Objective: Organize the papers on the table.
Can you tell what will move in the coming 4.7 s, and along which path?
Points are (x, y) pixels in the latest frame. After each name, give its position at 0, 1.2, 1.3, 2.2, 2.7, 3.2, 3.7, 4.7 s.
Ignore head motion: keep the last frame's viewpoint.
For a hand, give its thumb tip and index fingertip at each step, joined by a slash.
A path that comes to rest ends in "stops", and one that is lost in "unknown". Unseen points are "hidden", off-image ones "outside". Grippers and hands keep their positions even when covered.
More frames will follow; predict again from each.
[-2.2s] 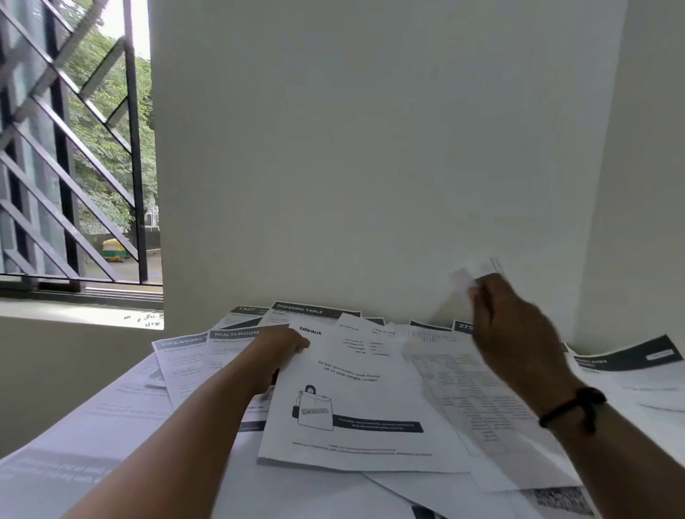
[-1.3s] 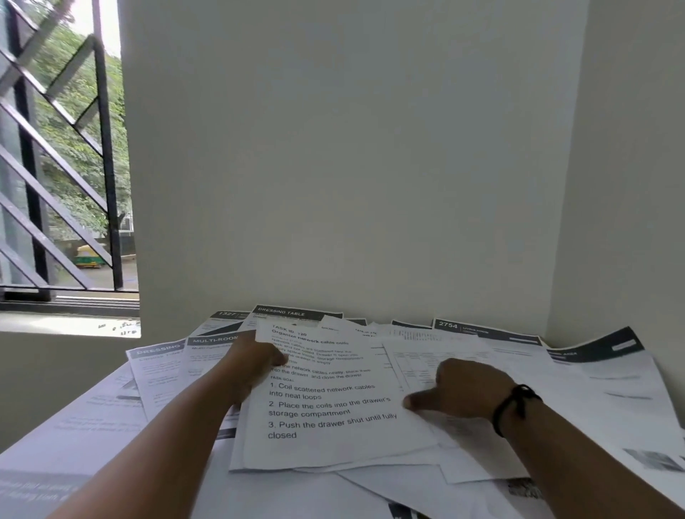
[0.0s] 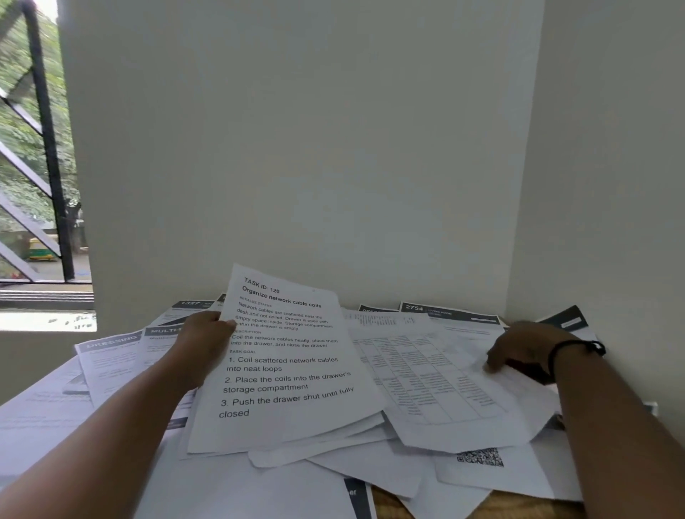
paper stack with invoice sheet: (294, 391) (318, 392) (322, 385) (326, 370) (222, 271) (225, 276) (296, 395) (304, 385)
network cable task sheet: (287, 364) (260, 423) (261, 418) hidden hidden hidden hidden hidden
sheet with wide-cell table: (439, 383) (342, 356) (341, 339) (324, 349) (220, 266) (223, 272) (279, 380) hidden
plain task sheet with bold headings: hidden hidden hidden hidden (332, 389) (381, 309) (354, 324) (305, 364)
left hand: (232, 322)/(240, 322) (294, 308)/(301, 308) (284, 301)/(290, 302) (276, 318)/(273, 302) (194, 300)/(189, 299) (195, 303)/(186, 296) (249, 335)/(249, 328) (258, 328)/(259, 316)
right hand: (483, 364)/(499, 360) (339, 301)/(375, 248) (378, 288)/(416, 254) (379, 340)/(372, 314) (355, 363)/(392, 349) (430, 291)/(431, 296) (391, 318)/(395, 331) (459, 332)/(471, 338)

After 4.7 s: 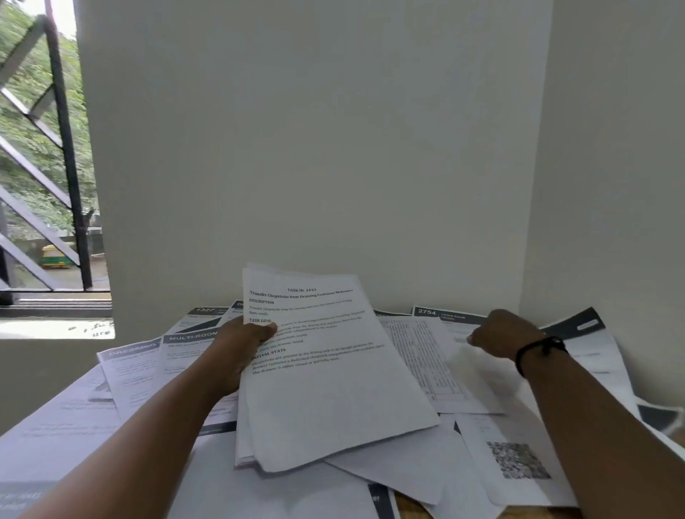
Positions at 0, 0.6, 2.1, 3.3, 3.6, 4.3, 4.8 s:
paper stack with invoice sheet: (321, 391) (323, 398) (335, 409) (329, 407) (336, 327) (358, 305) (364, 304)
plain task sheet with bold headings: (321, 369) (328, 381) hidden hidden hidden hidden hidden
sheet with QR code: (541, 433) (554, 426) (339, 398) hidden hidden hidden hidden
sheet with dense text table: (428, 362) (428, 362) (415, 357) (324, 386) (330, 319) (362, 307) (359, 300)
left hand: (275, 334)/(275, 322) (291, 343)/(296, 334) (272, 350)/(278, 347) (290, 341)/(289, 330) (292, 286)/(291, 273) (327, 262)/(319, 255) (316, 277)/(302, 264)
right hand: (475, 336)/(487, 342) (556, 378)/(573, 374) (431, 369)/(458, 365) (373, 365)/(394, 363) (381, 314)/(382, 314) (404, 286)/(406, 279) (402, 275)/(409, 272)

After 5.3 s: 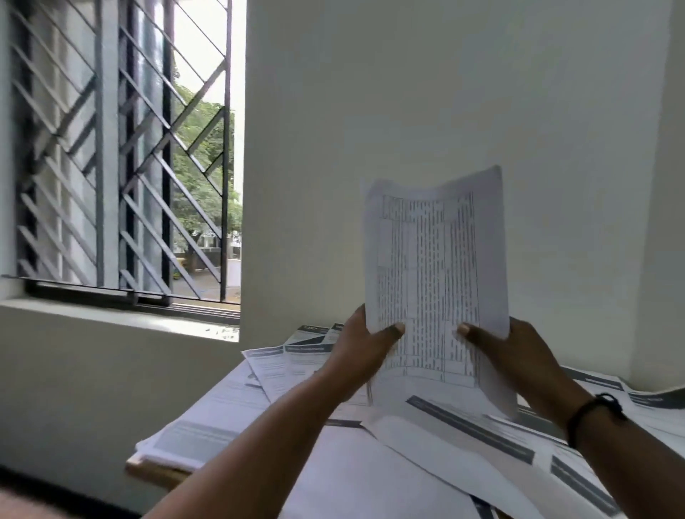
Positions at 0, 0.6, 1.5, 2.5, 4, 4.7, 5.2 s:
paper stack with invoice sheet: (433, 291) (125, 316) (168, 414) (303, 347) hidden hidden hidden
sheet with dense text table: (433, 289) (125, 313) (168, 412) (303, 345) hidden hidden hidden
task sheet 3727: (359, 455) (359, 455) (360, 413) (370, 390) (367, 437) (379, 364) (380, 398)
task sheet 3639: (460, 439) (460, 439) (460, 439) (460, 439) (465, 425) (469, 407) (459, 389)
left hand: (392, 326)/(390, 311) (78, 371)/(79, 358) (105, 443)/(118, 423) (272, 356)/(275, 344) (368, 397)/(333, 382) (345, 293)/(336, 287) (357, 370)/(363, 359)
right hand: (455, 322)/(461, 329) (266, 384)/(298, 374) (277, 380)/(280, 373) (377, 340)/(386, 330) (451, 431)/(453, 410) (444, 429)/(451, 408) (430, 428)/(427, 413)

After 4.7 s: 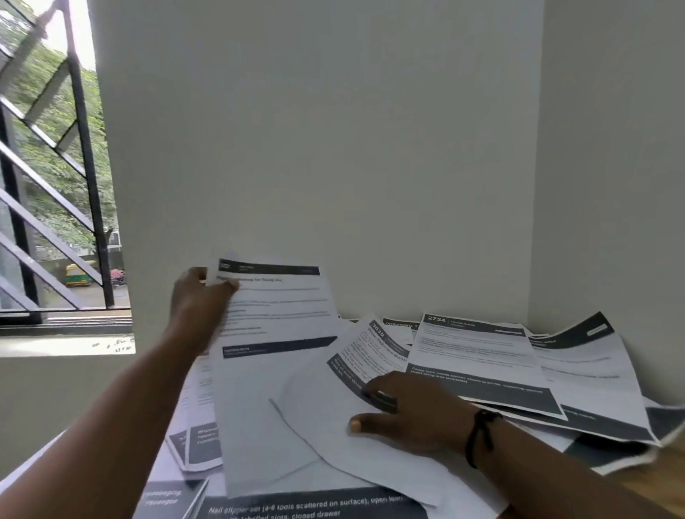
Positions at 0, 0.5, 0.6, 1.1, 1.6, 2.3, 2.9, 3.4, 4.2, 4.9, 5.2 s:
task sheet 3727: (278, 358) (291, 393) (291, 405) hidden hidden (251, 280) (294, 264) (331, 268) (337, 289) (295, 246) (170, 254)
task sheet 3639: (359, 401) (349, 389) (344, 372) (291, 388) (306, 394) (318, 370) (322, 374) (305, 376) (301, 378) (299, 367) (273, 312)
left hand: (236, 281)/(226, 275) (263, 367)/(271, 352) (260, 369)/(266, 355) (267, 347)/(266, 335) (278, 346)/(276, 331) (291, 321)/(281, 305) (277, 321)/(269, 298) (271, 326)/(268, 293) (265, 323)/(268, 297) (235, 296)/(232, 278) (191, 286)/(194, 282)
right hand: (348, 422)/(364, 391) (330, 426)/(332, 406) (330, 413)/(328, 402) (313, 438)/(314, 426) (391, 370)/(404, 364) (388, 364)/(390, 362) (392, 374)/(391, 373) (397, 383)/(389, 386) (386, 382)/(370, 384) (367, 362)/(382, 320) (370, 355)/(385, 318)

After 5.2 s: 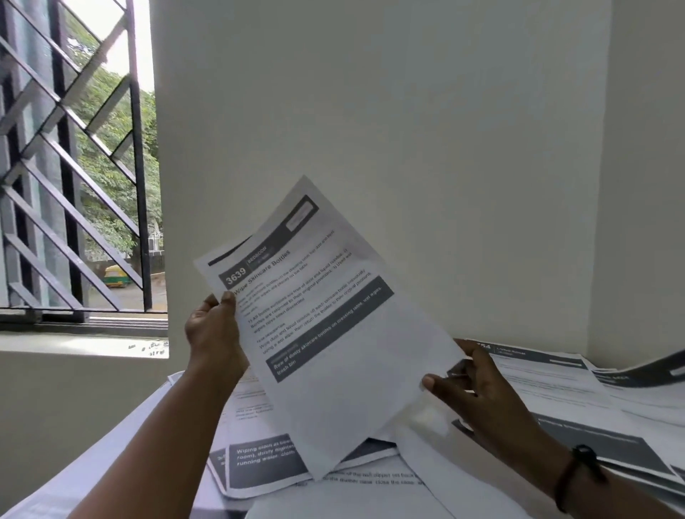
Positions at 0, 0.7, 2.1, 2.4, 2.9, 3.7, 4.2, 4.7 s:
task sheet 3639: (326, 326) (385, 421) (383, 415) hidden hidden hidden hidden hidden
task sheet 2754: (562, 407) (562, 407) (509, 288) (394, 427) (308, 324) (292, 321) (342, 366) (284, 464)
plain sheet with short text: (441, 383) (441, 383) (441, 383) (441, 383) (441, 383) (392, 380) (435, 297) (338, 394)
left hand: (236, 293)/(238, 290) (330, 347)/(336, 355) (333, 392)/(342, 379) (343, 352)/(356, 376) (270, 326)/(260, 324) (255, 327)/(246, 325) (293, 355)/(293, 350) (292, 338)/(301, 355)
right hand: (431, 382)/(441, 340) (443, 400)/(429, 398) (523, 349)/(524, 354) (438, 420)/(442, 399) (490, 374)/(493, 387) (354, 417)/(367, 412) (464, 280)/(451, 271) (319, 442)/(298, 425)

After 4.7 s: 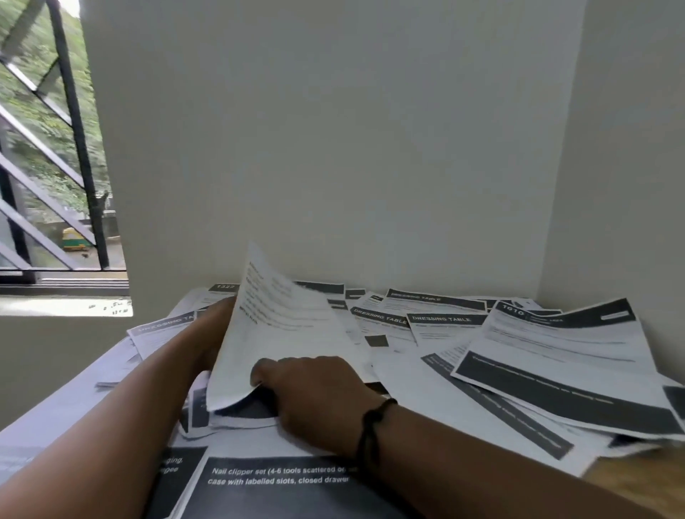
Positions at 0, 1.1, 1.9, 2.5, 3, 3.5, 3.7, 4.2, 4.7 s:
plain sheet with short text: (284, 332) (304, 347) (291, 350) (269, 285) (301, 246) hidden hidden hidden hidden
task sheet 2748: (482, 412) (527, 421) (379, 256) (316, 368) (321, 357) (343, 358) (341, 365) (373, 239) (360, 271)
left hand: (254, 289)/(264, 305) (269, 341)/(258, 301) (266, 334)/(275, 327) (279, 331)/(283, 321) (278, 305)/(279, 289) (308, 323)/(306, 307) (303, 318)/(311, 310) (304, 247)/(306, 218) (328, 294)/(330, 266)
right hand: (279, 382)/(259, 369) (396, 339)/(387, 347) (332, 281)/(327, 285) (277, 439)/(280, 438) (367, 326)/(394, 300) (392, 300)/(391, 326) (389, 303)/(383, 320) (428, 226)/(431, 214) (394, 284)/(393, 278)

